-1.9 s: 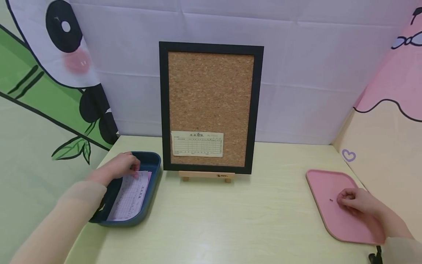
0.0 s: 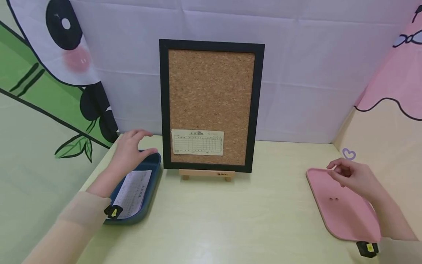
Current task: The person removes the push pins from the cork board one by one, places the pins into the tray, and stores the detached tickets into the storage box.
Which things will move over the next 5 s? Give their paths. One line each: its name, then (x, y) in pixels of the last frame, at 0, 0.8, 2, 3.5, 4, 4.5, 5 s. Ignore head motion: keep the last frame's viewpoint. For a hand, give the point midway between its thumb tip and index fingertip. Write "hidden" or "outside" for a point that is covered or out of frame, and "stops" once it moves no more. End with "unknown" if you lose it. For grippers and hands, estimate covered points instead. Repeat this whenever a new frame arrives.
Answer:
left hand: (149, 143) (162, 140) (169, 138) stops
right hand: (322, 172) (295, 162) (236, 147) (197, 133) stops

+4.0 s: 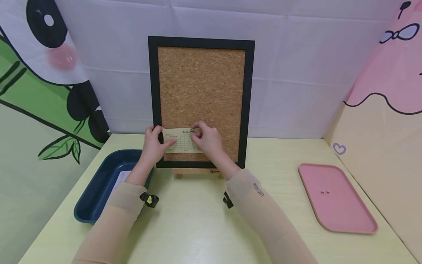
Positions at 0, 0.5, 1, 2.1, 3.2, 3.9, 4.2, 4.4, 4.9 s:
yellow paper ticket: (187, 141) (187, 141) (186, 141) (186, 141) (184, 141) (183, 141) (179, 142) (177, 144) (162, 150)
small metal push pin: (192, 131) (191, 131) (191, 131) (193, 131) (218, 128) (259, 130) (277, 138) (287, 140) (315, 149)
left hand: (165, 135) (164, 136) (164, 136) (164, 135) (157, 136) (156, 138) (153, 139) (150, 140) (134, 142)
right hand: (186, 130) (186, 131) (187, 131) (188, 133) (214, 129) (254, 132) (272, 140) (283, 144) (312, 153)

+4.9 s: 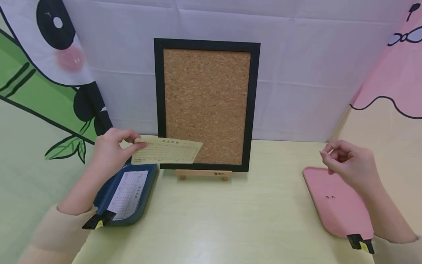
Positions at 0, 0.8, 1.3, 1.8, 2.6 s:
yellow paper ticket: (167, 151) (127, 163) (115, 173) (113, 179) (124, 187)
small metal push pin: (321, 152) (341, 176) (343, 188) (341, 196) (340, 200)
left hand: (139, 143) (98, 154) (91, 160) (97, 162) (119, 167)
right hand: (317, 156) (335, 179) (336, 190) (335, 197) (334, 200)

